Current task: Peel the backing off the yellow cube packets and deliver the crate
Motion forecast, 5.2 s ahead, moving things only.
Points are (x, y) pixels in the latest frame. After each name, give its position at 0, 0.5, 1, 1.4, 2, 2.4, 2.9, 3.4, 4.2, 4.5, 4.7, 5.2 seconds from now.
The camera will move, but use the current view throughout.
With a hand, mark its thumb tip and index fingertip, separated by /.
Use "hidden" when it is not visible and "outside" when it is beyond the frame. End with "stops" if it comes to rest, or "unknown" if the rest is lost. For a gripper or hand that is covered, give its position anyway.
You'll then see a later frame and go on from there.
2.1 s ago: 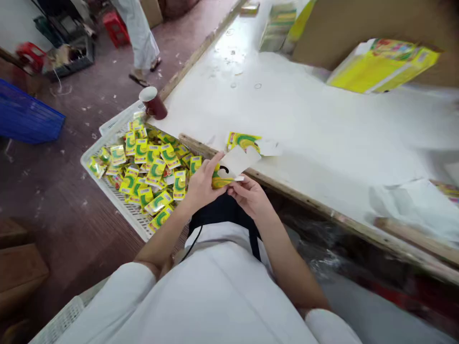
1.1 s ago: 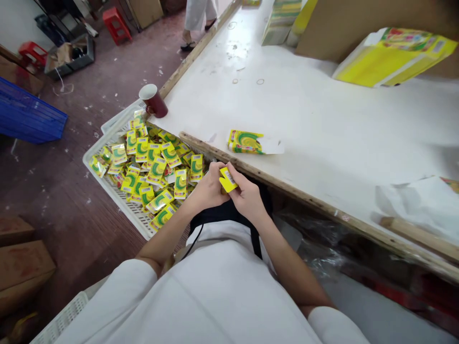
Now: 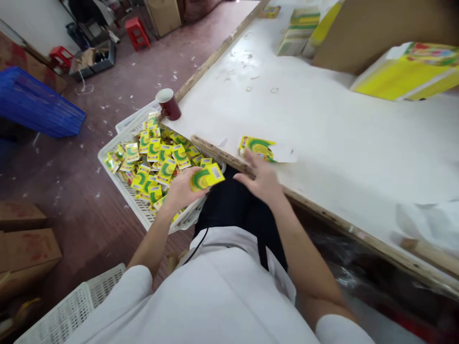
yellow and green packet box: (260, 148) (259, 149) (220, 170) (215, 180) (235, 179) (242, 173) (239, 187) (233, 176) (242, 198) (238, 194) (240, 196) (235, 186)
left hand: (206, 189)/(201, 169) (214, 189)/(209, 171) (213, 156)/(227, 156) (213, 162)/(219, 167) (227, 166)/(230, 166) (236, 170)/(240, 175) (226, 174)/(224, 150) (234, 189)/(226, 166) (246, 205)/(247, 177) (238, 203)/(241, 183) (238, 205)/(243, 187) (235, 196)/(234, 177)
right hand: (236, 174)/(244, 148) (262, 162)/(269, 146) (227, 190)/(232, 173) (216, 202)/(219, 180) (243, 182)/(239, 179) (250, 179)/(246, 176) (258, 191)/(247, 184) (246, 189)/(246, 181) (256, 188)/(244, 181) (243, 189)/(240, 178) (244, 187)/(236, 178) (243, 190)/(246, 169)

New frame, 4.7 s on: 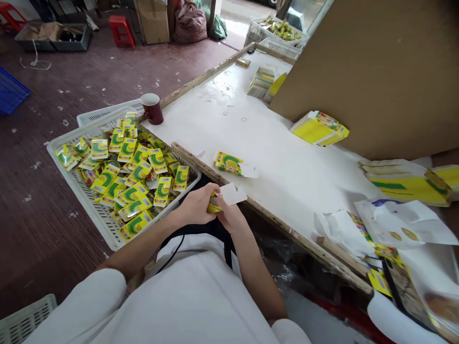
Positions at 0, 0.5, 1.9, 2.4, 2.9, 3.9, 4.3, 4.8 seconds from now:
yellow and green packet box: (216, 203) (212, 193) (207, 189) hidden hidden hidden hidden hidden
yellow and green packet box: (231, 164) (231, 164) (231, 164) (232, 165) (190, 179) (212, 184) (219, 194) (218, 199)
left hand: (212, 211)/(218, 194) (210, 202)/(211, 185) (201, 198)/(205, 181) (191, 194)/(187, 176) (189, 162)/(196, 172) (215, 195)/(208, 172) (225, 205)/(222, 176) (214, 206)/(220, 191)
right hand: (219, 194)/(212, 187) (218, 197)/(222, 179) (207, 196)/(213, 177) (237, 178)/(241, 168) (192, 204)/(202, 189) (218, 200)/(218, 190) (229, 186)/(221, 191) (218, 195)/(217, 186)

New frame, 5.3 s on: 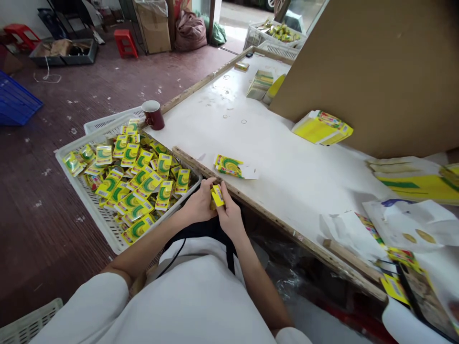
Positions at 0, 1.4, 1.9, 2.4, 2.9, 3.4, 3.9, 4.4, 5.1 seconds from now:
yellow and green packet box: (217, 196) (206, 186) hidden hidden hidden hidden hidden hidden hidden
yellow and green packet box: (231, 166) (231, 166) (230, 165) (184, 183) (208, 184) (212, 189) (217, 194) stops
left hand: (215, 208)/(219, 185) (198, 194)/(202, 178) (200, 181)/(189, 162) (176, 167)/(192, 176) (202, 177)/(202, 182) (216, 201)/(210, 178) (221, 205)/(220, 177) (215, 197)/(223, 180) (213, 196)/(219, 181)
right hand: (214, 201)/(221, 181) (208, 197)/(217, 173) (231, 177)/(238, 170) (189, 213)/(198, 192) (213, 195)/(215, 195) (225, 197)/(220, 191) (228, 184)/(222, 185) (227, 192)/(228, 196) (230, 196)/(226, 193)

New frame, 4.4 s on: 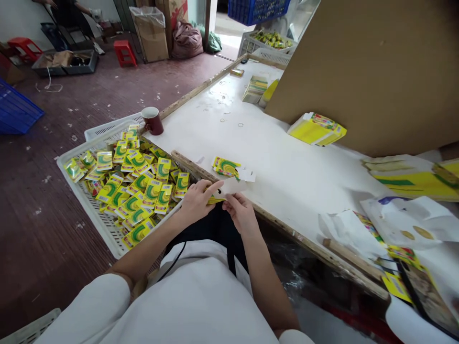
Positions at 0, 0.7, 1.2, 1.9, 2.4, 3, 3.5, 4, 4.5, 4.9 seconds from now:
yellow and green packet box: (217, 195) (216, 194) (216, 199) (215, 194) (214, 194) (207, 190) (178, 187) hidden hidden hidden
yellow and green packet box: (229, 167) (229, 167) (229, 167) (229, 167) (229, 167) (229, 167) (232, 170) (194, 182) (218, 187) (215, 194)
left hand: (215, 199)/(221, 182) (213, 198)/(218, 183) (212, 204)/(217, 191) (212, 202)/(213, 186) (211, 204)/(212, 187) (200, 198)/(202, 182) (189, 195)/(182, 179) (190, 164)/(196, 170) (202, 175)/(209, 175) (223, 211)/(219, 184)
right hand: (226, 193)/(228, 198) (229, 197)/(226, 195) (222, 194)/(215, 191) (220, 200)/(217, 190) (218, 202)/(213, 195) (211, 196)/(217, 177) (237, 180)/(242, 173) (196, 208)/(203, 192) (227, 197)/(230, 193) (229, 198)/(220, 196)

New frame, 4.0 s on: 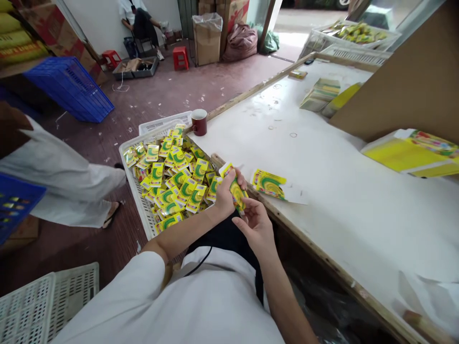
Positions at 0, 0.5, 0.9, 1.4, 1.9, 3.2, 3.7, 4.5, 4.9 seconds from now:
yellow and green packet box: (235, 188) (261, 199) (255, 205) (261, 211) (261, 209) (260, 222) (261, 213) (254, 212) (214, 186)
left hand: (236, 169)/(239, 176) (246, 183)/(252, 184) (260, 226)/(259, 196) (264, 230)/(263, 198) (262, 228)/(261, 190) (248, 229)/(259, 213) (247, 224)/(255, 205) (242, 220)/(251, 203) (207, 194)/(208, 180)
right hand: (232, 216)/(242, 201) (268, 212)/(272, 209) (271, 214)/(261, 210) (280, 210)/(283, 206) (285, 216)/(264, 203) (263, 212)/(261, 206) (265, 216)/(271, 199) (252, 222)/(250, 209) (263, 194)/(270, 179)

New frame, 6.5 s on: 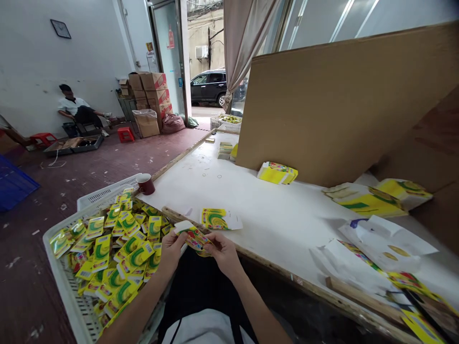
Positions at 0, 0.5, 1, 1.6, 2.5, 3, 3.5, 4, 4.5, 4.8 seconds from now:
yellow and green packet box: (196, 238) (203, 243) (206, 254) (210, 256) (204, 250) (204, 252) (206, 251) (147, 263) hidden hidden
yellow and green packet box: (217, 219) (217, 219) (217, 219) (217, 219) (217, 219) (217, 219) (217, 219) (217, 219) (217, 217) (201, 222)
left hand: (187, 232)/(189, 229) (207, 261)/(204, 235) (207, 267)/(205, 236) (209, 264)/(209, 248) (202, 262)/(202, 242) (200, 265)/(202, 244) (203, 264)/(205, 243) (148, 271)/(144, 255) (192, 252)/(193, 241) (197, 225)/(200, 216)
right hand: (203, 244)/(201, 241) (211, 243)/(201, 240) (215, 239)/(211, 239) (209, 248)/(206, 242) (208, 263)/(200, 249) (209, 266)/(201, 252) (205, 262)/(206, 238) (220, 227)/(219, 215) (224, 227)/(224, 217) (206, 234)/(214, 222)

